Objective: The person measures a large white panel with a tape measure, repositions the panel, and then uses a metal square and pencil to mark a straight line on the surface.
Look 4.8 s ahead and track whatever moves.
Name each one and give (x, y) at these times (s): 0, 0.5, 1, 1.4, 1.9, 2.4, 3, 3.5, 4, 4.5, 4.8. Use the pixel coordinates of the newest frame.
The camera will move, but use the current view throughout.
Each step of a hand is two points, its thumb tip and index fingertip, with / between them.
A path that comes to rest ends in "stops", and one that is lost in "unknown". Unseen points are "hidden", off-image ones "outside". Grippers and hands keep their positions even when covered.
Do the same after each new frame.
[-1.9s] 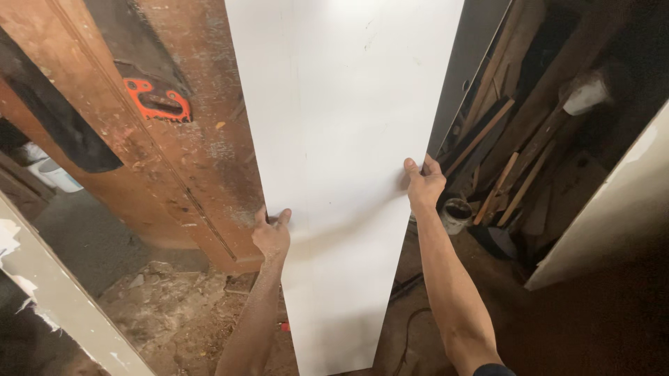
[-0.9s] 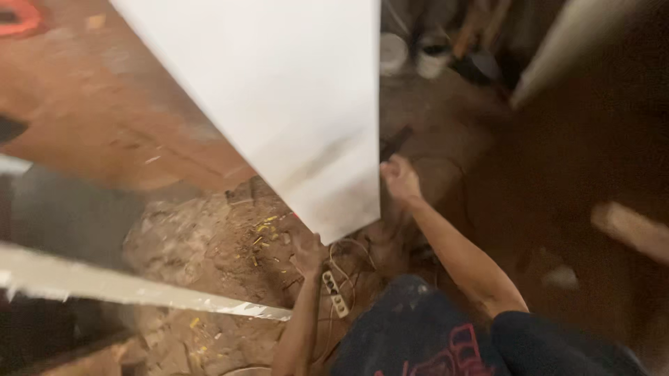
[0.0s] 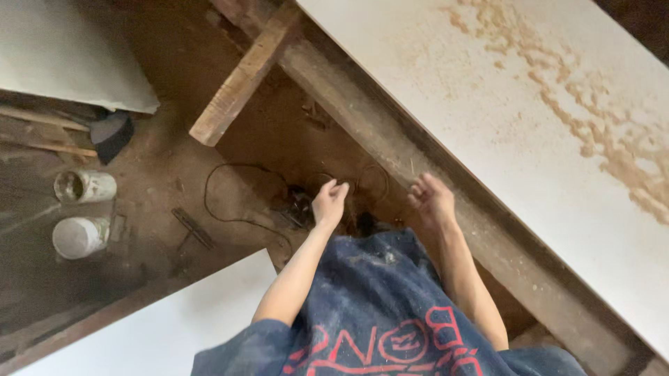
large white panel: (544, 125) (504, 210) (566, 288) (547, 274) (525, 243) (464, 208) (436, 164) (429, 150) (396, 110) stops
yellow and black tape measure: hidden hidden hidden hidden (231, 15) (231, 15) (231, 15) (231, 15) (231, 15) (257, 1) (357, 127)
left hand: (345, 187)/(334, 182) (415, 216)/(406, 213) (382, 221)/(384, 220) (373, 217)/(376, 216) (350, 190)/(350, 190) (352, 168)/(346, 170) (353, 177)/(351, 183) (350, 185)/(348, 193) (281, 85)/(264, 83) (268, 15)/outside (354, 125)/(356, 112)
right hand: (428, 175)/(422, 175) (494, 256)/(479, 260) (464, 300)/(461, 294) (463, 305)/(457, 297) (473, 316)/(469, 308) (475, 300)/(465, 287) (478, 306)/(469, 298) (475, 304)/(460, 296) (411, 218)/(423, 225) (391, 214)/(404, 216) (385, 198)/(403, 193)

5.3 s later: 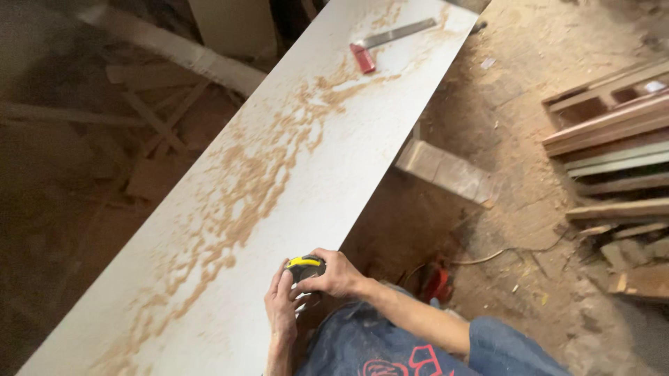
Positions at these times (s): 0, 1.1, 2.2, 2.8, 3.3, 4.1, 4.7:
large white panel: (246, 214) (242, 219) (263, 207) stops
yellow and black tape measure: (305, 268) (402, 154) (437, 83) (468, 85) (486, 119) (435, 146) (420, 228)
left hand: (287, 273)/(289, 261) (385, 146)/(391, 150) (423, 90)/(416, 100) (417, 85)/(417, 91) (374, 83)/(375, 96) (389, 148)/(395, 147) (376, 253)/(386, 238)
right hand: (303, 284)/(307, 262) (418, 104)/(417, 107) (436, 90)/(423, 95) (457, 111)/(454, 107) (475, 125)/(477, 129) (413, 148)/(416, 158) (375, 158)/(379, 166)

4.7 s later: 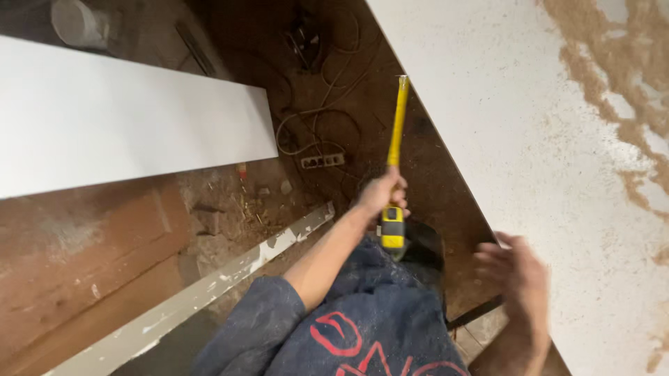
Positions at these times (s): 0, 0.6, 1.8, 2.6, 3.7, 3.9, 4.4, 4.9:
yellow and black tape measure: (393, 229) (374, 238) (372, 187) (432, 297) (488, 332) (484, 331) (435, 274) (333, 151)
metal square with red handle: outside outside (444, 121) outside outside outside outside outside
left hand: (389, 163)/(400, 183) (365, 171)/(377, 187) (370, 114)/(385, 134) (450, 236)/(455, 250) (543, 285)/(529, 295) (533, 279)/(522, 289) (451, 209)/(455, 226) (311, 78)/(332, 99)
right hand: (522, 229)/(502, 226) outside (488, 154)/(494, 152) outside outside outside outside outside

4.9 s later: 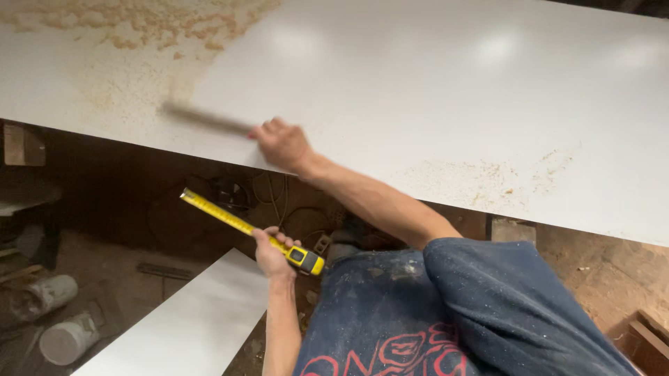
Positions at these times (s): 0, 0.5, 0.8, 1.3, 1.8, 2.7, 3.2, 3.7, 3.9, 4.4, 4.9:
yellow and black tape measure: (305, 260) (335, 261) (393, 243) (359, 241) (233, 271) (146, 189) (64, 154) (47, 156) (21, 149) outside outside
metal square with red handle: (230, 125) (362, 147) (586, 194) (570, 93) (93, 127) (322, 31) outside outside outside outside (41, 112)
left hand: (253, 233)/(276, 232) (286, 222)/(309, 225) (358, 189)/(377, 199) (313, 199)/(333, 201) (180, 261)/(197, 255) (96, 156)/(119, 157) outside/(27, 126) outside/(21, 130) outside outside outside
right hand: (260, 132)/(264, 133) (389, 166)/(392, 167) (605, 235)/(607, 241) (569, 115)/(563, 119) (145, 124)/(151, 127) (330, 56)/(324, 61) outside (176, 9)/(173, 17) (149, 17)/(144, 14) outside (74, 129)/(76, 136)

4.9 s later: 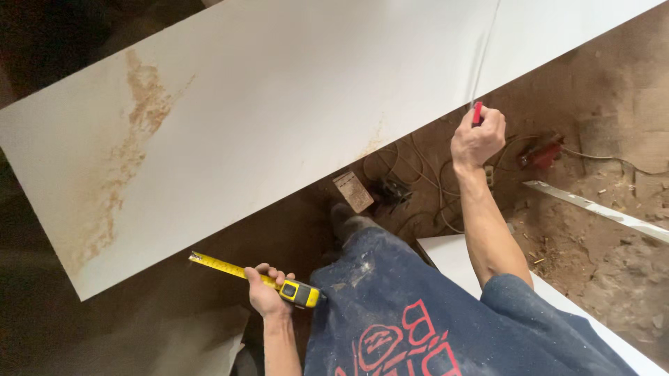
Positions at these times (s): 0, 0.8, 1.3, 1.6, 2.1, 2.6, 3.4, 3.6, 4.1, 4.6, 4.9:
yellow and black tape measure: (299, 294) (225, 262) (115, 342) (91, 366) (91, 356) (76, 361) (212, 269) (211, 269) (160, 304) (126, 282) (109, 276)
metal square with red handle: (478, 89) (253, 83) (44, 238) (47, 230) (122, 125) (41, 288) (322, 95) (316, 112) stops
left hand: (243, 270)/(265, 265) (156, 263)/(181, 253) (45, 349)/(73, 335) outside/(45, 362) (25, 352)/(54, 341) outside/(33, 346) (148, 243)/(184, 238) (149, 238)/(188, 233) outside/(34, 218) (80, 275)/(108, 268) (63, 301)/(91, 293)
right hand: (471, 105)/(473, 112) (262, 98)/(271, 105) (70, 247)/(57, 248) (50, 233)/(60, 235) (130, 137)/(140, 143) (81, 272)/(90, 263) (341, 127)/(346, 123) (257, 184)/(262, 173) (155, 288)/(159, 288) (113, 263)/(114, 268) (97, 256)/(100, 262)

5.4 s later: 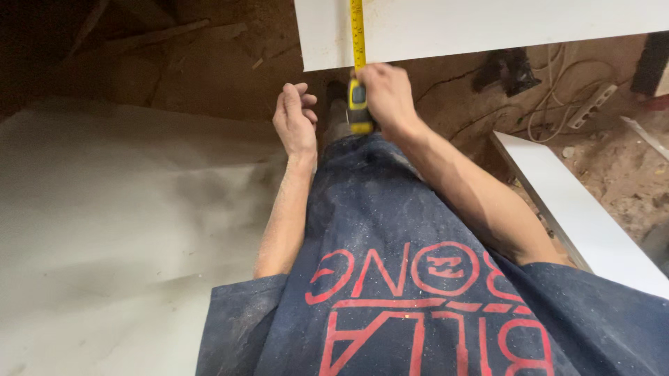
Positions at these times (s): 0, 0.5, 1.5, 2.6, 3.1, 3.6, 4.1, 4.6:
yellow and black tape measure: (360, 106) (353, 140) (351, 140) (370, 130) (536, 154) (631, 211) outside outside
left hand: (286, 87)/(306, 87) (307, 88)/(313, 88) (341, 88)/(337, 83) (352, 86)/(346, 81) (489, 100)/(479, 90) (644, 147)/(633, 138) outside outside
right hand: (361, 70)/(351, 75) (356, 108)/(350, 110) (355, 108)/(352, 109) (378, 96)/(374, 94) (555, 125)/(541, 125) (658, 193)/(645, 189) outside outside

